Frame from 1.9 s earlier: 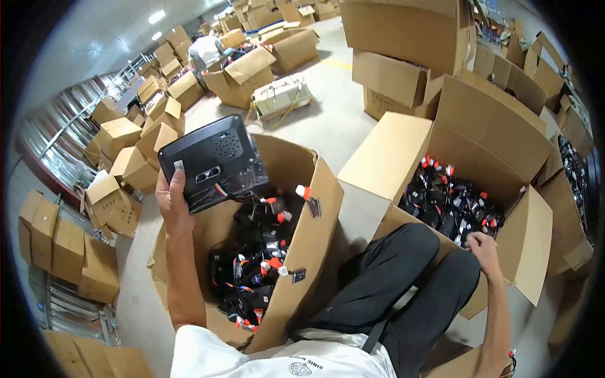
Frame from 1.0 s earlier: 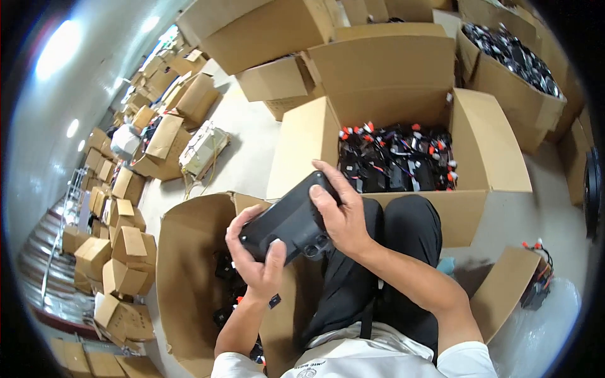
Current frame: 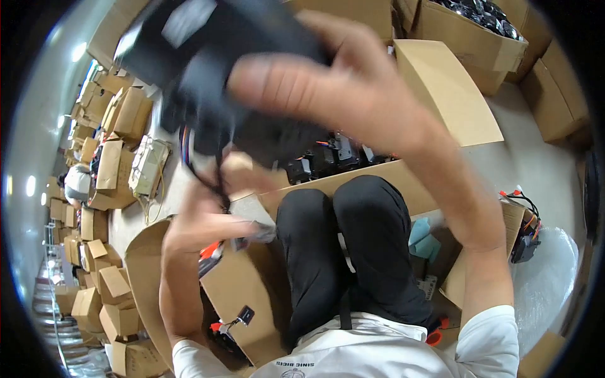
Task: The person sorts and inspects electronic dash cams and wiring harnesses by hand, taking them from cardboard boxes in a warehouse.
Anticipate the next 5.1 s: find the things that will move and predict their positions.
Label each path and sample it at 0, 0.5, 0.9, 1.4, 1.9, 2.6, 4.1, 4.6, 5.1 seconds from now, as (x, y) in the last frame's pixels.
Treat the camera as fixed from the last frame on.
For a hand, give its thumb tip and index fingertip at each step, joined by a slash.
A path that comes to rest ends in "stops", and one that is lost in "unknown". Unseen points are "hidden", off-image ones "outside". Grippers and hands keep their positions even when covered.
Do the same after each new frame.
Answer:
black dash cam pair with cables: (227, 71) (397, 128) (395, 171) (404, 138) (416, 144) (409, 140) hidden hidden hidden
black dash cam with cable: hidden hidden hidden hidden hidden hidden hidden (132, 295) (242, 163)
left hand: (258, 222)/(260, 158) (314, 125)/(313, 118) (399, 127)/(402, 121) (375, 96)/(371, 91) (386, 160)/(380, 138) (376, 156)/(378, 147) (211, 280)/(213, 280) (129, 306)/(132, 299) (175, 232)/(183, 231)
right hand: (245, 91)/(249, 69) (392, 117)/(395, 129) (392, 151)/(397, 165) (399, 126)/(406, 134) (411, 138)/(417, 137) (416, 161)/(402, 126) (405, 137)/(412, 142) (212, 285)/(146, 251) (253, 170)/(254, 146)

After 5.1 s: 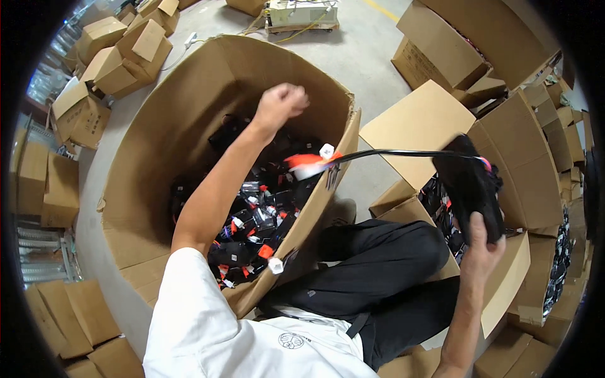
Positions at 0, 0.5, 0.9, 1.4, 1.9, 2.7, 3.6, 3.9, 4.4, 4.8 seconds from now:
black dash cam with cable: (468, 189) (481, 237) (377, 203) (403, 215) (430, 196) (556, 241) (400, 221) hidden hidden hidden
black dash cam with cable: hidden (282, 125) (297, 91) (377, 224) (425, 202) (554, 241) (400, 221) hidden hidden hidden
left hand: (305, 95)/(307, 102) (287, 133)/(286, 133) (305, 137)/(310, 85) (370, 284)/(429, 261) (447, 203)/(446, 199) (495, 213)/(501, 191) (235, 130)/(234, 117) (226, 205)/(222, 188) (244, 221)/(241, 204) (238, 221)/(236, 208)
right hand: (477, 214)/(484, 196) (509, 237)/(508, 229) (440, 223)/(427, 209) (483, 261)/(456, 242) (500, 266)/(494, 224) (566, 270)/(576, 251) (408, 227)/(411, 235) (444, 229)/(444, 231) (457, 239)/(457, 240) (454, 236)/(451, 237)

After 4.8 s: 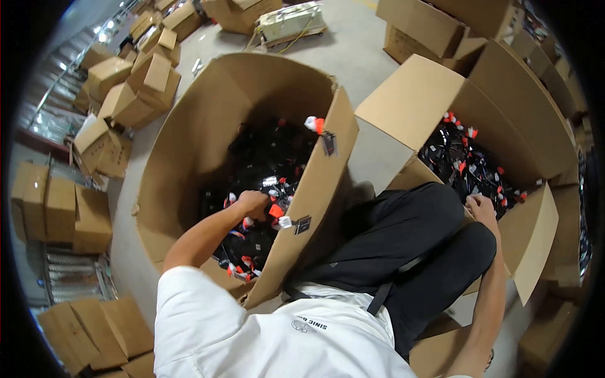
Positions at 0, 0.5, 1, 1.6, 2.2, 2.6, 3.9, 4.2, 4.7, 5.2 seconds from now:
black dash cam pair with cables: (255, 215) (132, 109) (394, 129) (456, 114) (572, 201) (480, 203) hidden hidden hidden hidden
black dash cam pair with cables: hidden hidden hidden hidden hidden hidden hidden (208, 212) (222, 181) (282, 175)
left hand: (261, 218)/(258, 207) (88, 141)/(95, 127) (287, 124)/(298, 92) (347, 29)/(363, 44) (379, 134)/(385, 112) (363, 133)/(373, 116) (222, 212)/(217, 190) (201, 180)/(199, 194) (136, 139)/(149, 141) outside
right hand: (469, 198)/(467, 200) (468, 198)/(467, 201) (401, 178)/(459, 103) (485, 109)/(484, 95) (580, 217)/(589, 206) (486, 203)/(484, 204) (479, 219)/(479, 217) (483, 215)/(484, 215) (476, 205)/(475, 205) (273, 175)/(282, 76)

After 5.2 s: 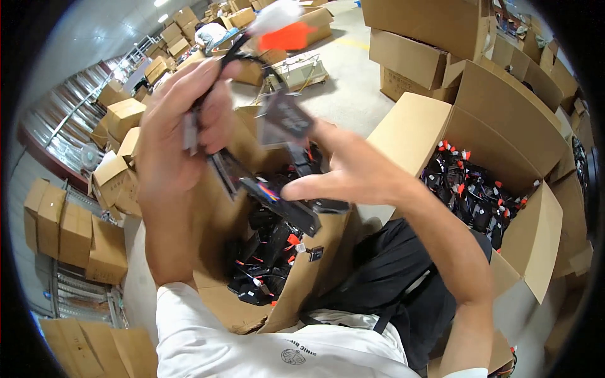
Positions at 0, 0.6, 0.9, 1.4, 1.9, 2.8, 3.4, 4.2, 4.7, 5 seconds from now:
black dash cam pair with cables: (298, 194) (404, 206) (396, 178) (416, 188) (416, 184) (477, 147) (521, 184) (469, 257) hidden hidden
left hand: (201, 60)/(237, 70) (373, 179)/(387, 170) (373, 146)/(376, 140) (427, 201)/(412, 177) (389, 163)/(401, 161) (452, 92)/(445, 97) (454, 184)/(456, 178) (447, 210)/(445, 207) (275, 177)/(269, 180) (276, 257)/(263, 238)
right hand: (291, 197)/(293, 126) (426, 120)/(417, 146) (457, 132)/(443, 153) (457, 118)/(441, 133) (441, 160)/(430, 167) (483, 167)/(498, 148) (527, 185)/(532, 180) (479, 267)/(485, 258) (492, 247)/(495, 243) (507, 244)/(507, 247)

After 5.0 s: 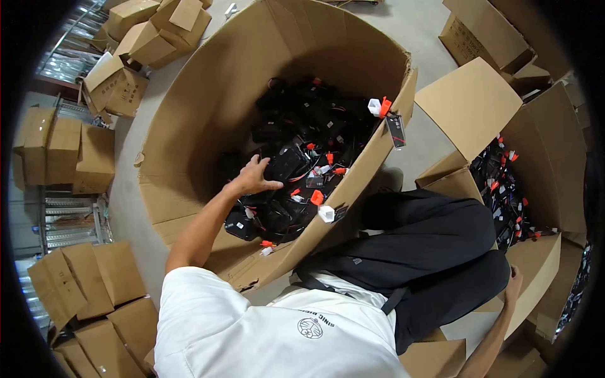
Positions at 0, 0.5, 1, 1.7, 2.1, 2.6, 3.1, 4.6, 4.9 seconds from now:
black dash cam with cable: hidden (243, 171) (322, 93) (440, 230) (372, 236) (329, 157) (306, 166) (531, 231) (549, 202)
black dash cam with cable: hidden hidden hidden (284, 162) (309, 160) (317, 118) (308, 149) (536, 226) (549, 203)
left hand: (277, 185)/(266, 158) (254, 169)/(254, 157) (303, 106)/(315, 63) (275, 150)/(265, 162) (301, 153)/(298, 155) (296, 94)/(305, 98) (270, 145)/(273, 127) (521, 235)/(517, 214) (543, 232)/(542, 192)
right hand: (508, 265)/(506, 266) (512, 265)/(509, 268) (468, 172)/(481, 130) (429, 258)/(446, 207) (383, 256)/(393, 216) (353, 193)/(363, 141) (343, 172)/(375, 121) (566, 226)/(557, 208) (550, 188)/(543, 183)

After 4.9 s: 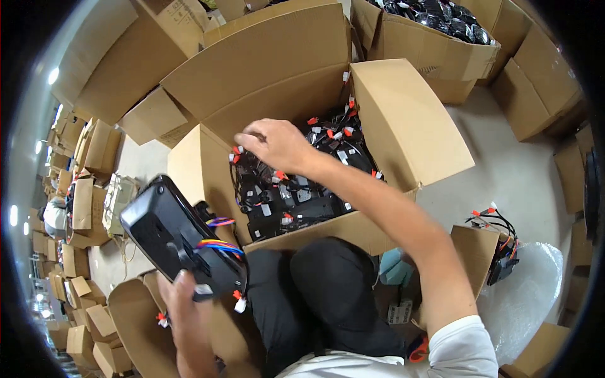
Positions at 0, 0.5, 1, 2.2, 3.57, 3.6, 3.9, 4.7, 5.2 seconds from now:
black dash cam with cable: (181, 241) (235, 235) (263, 220) (239, 155) hidden hidden hidden hidden hidden
black dash cam with cable: (187, 233) (231, 225) (259, 217) (240, 157) hidden hidden hidden hidden hidden
black dash cam pair with cables: hidden hidden hidden hidden hidden hidden hidden (152, 355) (198, 347)
left hand: (193, 275)/(187, 234) (257, 260)/(256, 248) (267, 241)/(264, 222) (192, 207)/(184, 170) (227, 358)/(221, 355) (227, 357)/(221, 355) outside/(230, 367) (108, 335)/(113, 326) (161, 312)/(155, 274)
right hand: (239, 141)/(249, 136) (348, 124)/(348, 116) (288, 114)/(292, 125) (240, 163)/(247, 169) (329, 178)/(332, 173) (331, 177)/(335, 171) (323, 180)/(327, 175) (160, 341)/(135, 319) (166, 309)/(170, 303)

